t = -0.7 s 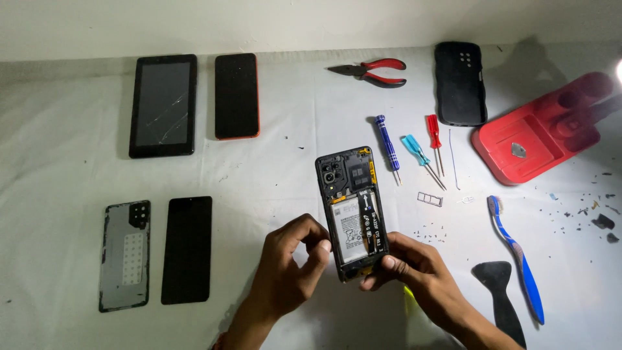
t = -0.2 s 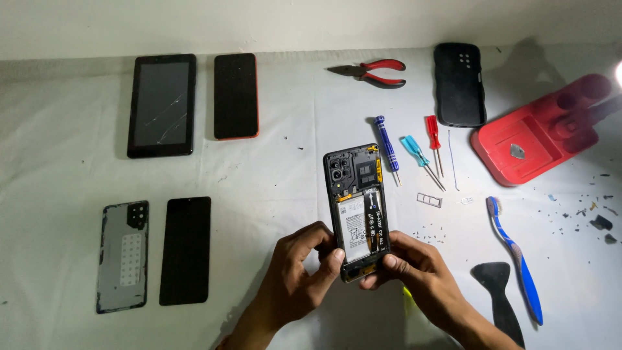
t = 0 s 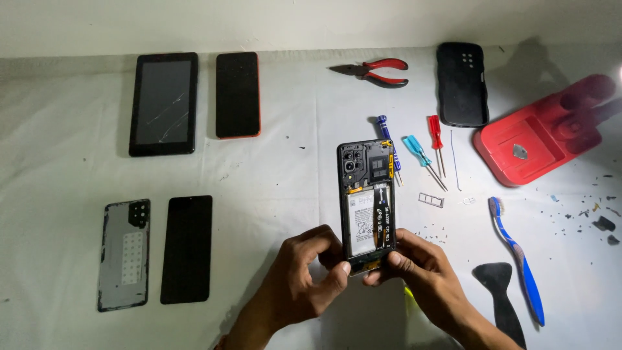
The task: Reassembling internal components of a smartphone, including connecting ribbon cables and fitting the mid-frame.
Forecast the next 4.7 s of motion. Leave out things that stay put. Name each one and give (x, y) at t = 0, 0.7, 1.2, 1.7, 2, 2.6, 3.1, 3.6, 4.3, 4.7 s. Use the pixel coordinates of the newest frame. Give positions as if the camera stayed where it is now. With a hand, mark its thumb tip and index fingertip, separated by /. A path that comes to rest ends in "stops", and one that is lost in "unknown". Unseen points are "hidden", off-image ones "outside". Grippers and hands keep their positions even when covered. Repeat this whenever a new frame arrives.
opened smartphone with exposed battery: (366, 206) (336, 233) (331, 239) (320, 257) (320, 253) (354, 249) (358, 258) (350, 258) (347, 216) (339, 206)
left hand: (344, 264)/(336, 269) (299, 225)/(304, 232) (289, 221)/(292, 232) (291, 216)/(296, 225) (292, 217)/(300, 213) (310, 252)/(311, 244) (302, 274)/(302, 264) (286, 256)/(288, 248) (302, 230)/(281, 182) (325, 231)/(320, 196)
right hand: (386, 256)/(367, 246) (374, 274)/(357, 270) (372, 276)/(354, 268) (370, 285)/(353, 279) (369, 285)/(354, 279) (402, 261)/(388, 247) (416, 273)/(409, 256) (411, 286)/(407, 259) (406, 230)/(395, 228) (388, 244)/(391, 245)

